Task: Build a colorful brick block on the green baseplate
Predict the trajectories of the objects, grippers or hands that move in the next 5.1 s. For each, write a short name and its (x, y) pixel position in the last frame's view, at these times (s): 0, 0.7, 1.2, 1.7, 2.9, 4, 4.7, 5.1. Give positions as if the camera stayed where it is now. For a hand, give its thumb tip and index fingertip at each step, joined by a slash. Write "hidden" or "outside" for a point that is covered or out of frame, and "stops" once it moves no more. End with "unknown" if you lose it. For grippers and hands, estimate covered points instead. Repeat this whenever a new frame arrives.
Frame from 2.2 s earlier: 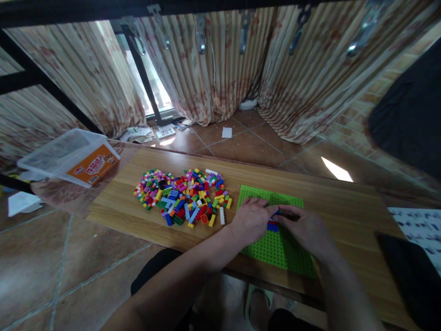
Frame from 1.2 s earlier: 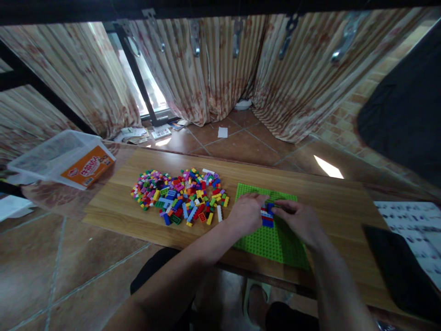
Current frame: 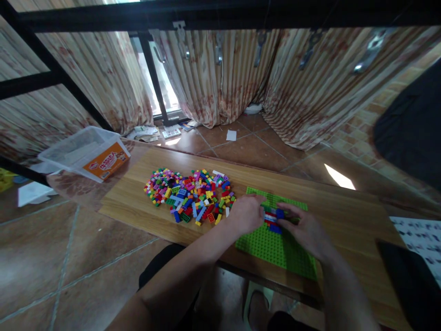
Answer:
small blue brick: (280, 213) (291, 207) (280, 212) (278, 211) (278, 210) hidden hidden (278, 211)
left hand: (261, 208)/(265, 203) (257, 207)/(260, 204) (260, 210)/(263, 206) (275, 228)/(281, 220) (275, 228)/(283, 216) (252, 195)/(257, 187) (226, 201)/(235, 201) (223, 218)/(231, 221)
right hand: (278, 218)/(275, 206) (289, 212)/(287, 200) (278, 216)/(275, 205) (279, 216)/(278, 198) (277, 206)/(278, 209) (275, 210)/(274, 210) (274, 207)/(276, 206) (299, 201)/(298, 204)

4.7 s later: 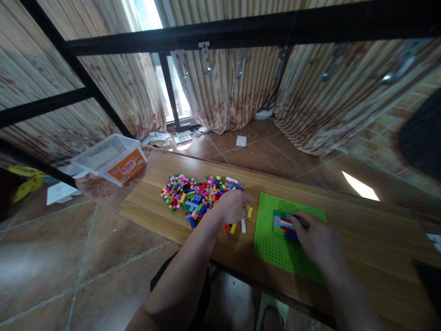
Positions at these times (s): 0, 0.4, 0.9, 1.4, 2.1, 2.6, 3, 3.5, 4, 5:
long white brick: (243, 225) (245, 227) (250, 213) (254, 199) (283, 212) stops
left hand: (242, 209)/(251, 209) (238, 226)/(246, 229) (243, 210)/(246, 211) (251, 202)/(255, 201) (275, 213)/(286, 202) (273, 211)/(281, 202) (275, 210)/(281, 203) (275, 210)/(281, 203) (275, 207)/(279, 201) (271, 196)/(276, 194)
right hand: (292, 217)/(294, 216) (321, 212)/(318, 214) (320, 212)/(316, 214) (313, 211)/(309, 211) (289, 215)/(284, 212) (291, 215)/(286, 214) (302, 212)/(296, 210) (295, 211)/(290, 213) (294, 210)/(289, 213) (325, 208)/(320, 207)

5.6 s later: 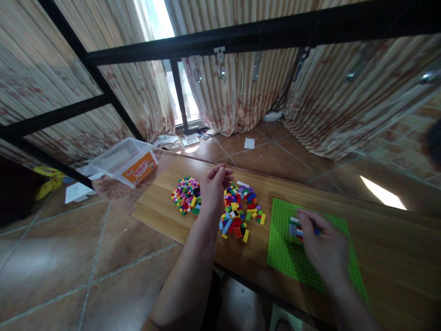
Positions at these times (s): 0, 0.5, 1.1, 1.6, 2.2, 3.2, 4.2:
small lime green brick: hidden (248, 217) (248, 217) (288, 224) (304, 239) (314, 239) (313, 240)
left hand: (227, 167)/(227, 166) (222, 171)/(222, 168) (230, 173)/(229, 170) (286, 219)/(289, 222) (304, 236)/(308, 236) (307, 238)/(310, 238) (306, 241)/(310, 243)
right hand: (303, 216)/(296, 214) (253, 227)/(248, 220) (250, 219)/(247, 219) (281, 224)/(287, 224) (305, 245)/(301, 234) (323, 241)/(319, 239) (315, 237)/(317, 243)

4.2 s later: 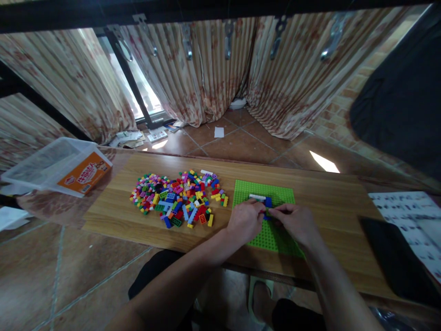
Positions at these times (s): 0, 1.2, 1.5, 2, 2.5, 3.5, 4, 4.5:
narrow yellow brick: (210, 220) (210, 220) (210, 220) (212, 217) (234, 207) (240, 212) (211, 214) (211, 214)
left hand: (262, 214)/(265, 214) (209, 169)/(214, 170) (202, 167)/(207, 169) (205, 171)/(210, 172) (238, 201)/(235, 205) (221, 190)/(223, 187) (210, 198)/(216, 200) (211, 204)/(219, 203)
right hand: (268, 209)/(272, 213) (269, 197)/(264, 207) (219, 226)/(216, 222) (211, 225)/(211, 216) (232, 213)/(233, 202) (242, 218)/(239, 207) (223, 212)/(220, 203) (224, 205)/(224, 198)

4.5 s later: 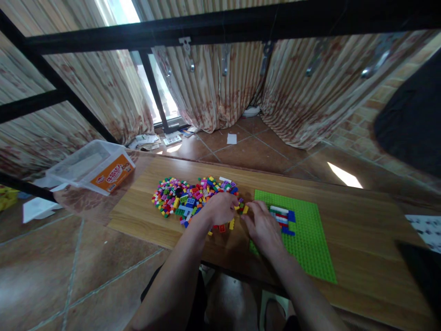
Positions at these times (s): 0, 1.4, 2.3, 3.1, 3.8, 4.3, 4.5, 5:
long yellow brick: (245, 210) (301, 213) (292, 226) (290, 230) stops
left hand: (231, 212)/(239, 211) (261, 210)/(266, 205) (269, 217)/(271, 207) (285, 230)/(287, 231) (284, 231)/(282, 233) (282, 231)/(280, 234) (278, 225)/(282, 222) (238, 189)/(245, 186)
right hand: (245, 214)/(243, 206) (303, 215)/(302, 212) (298, 228)/(295, 222) (296, 233)/(295, 232) (292, 227)/(295, 230) (291, 228)/(295, 231) (304, 221)/(306, 227) (310, 211)/(306, 215)

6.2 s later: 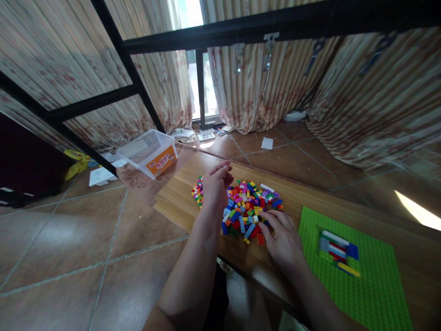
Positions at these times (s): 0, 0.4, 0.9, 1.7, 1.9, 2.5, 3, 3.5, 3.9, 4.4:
small white brick: (256, 219) (270, 214) (275, 223) hidden hidden hidden hidden hidden hidden hidden
wide yellow brick: hidden (259, 220) (273, 220) (303, 222) (318, 231) (349, 241) (339, 241) (335, 240) stops
left hand: (231, 168)/(229, 163) (238, 171)/(239, 169) (252, 223)/(255, 219) (301, 224)/(299, 232) (317, 230)/(318, 238) (324, 225)/(327, 221) (329, 234)/(330, 227) (328, 232)/(329, 229) (329, 232)/(329, 231) (314, 211)/(321, 211)
right hand: (261, 223)/(259, 215) (272, 219)/(270, 215) (278, 225)/(278, 225) (324, 231)/(316, 220) (329, 240)/(320, 224) (359, 247)/(351, 240) (354, 245)/(347, 237) (346, 239)/(345, 236) (340, 237)/(342, 234) (361, 238)/(351, 237)

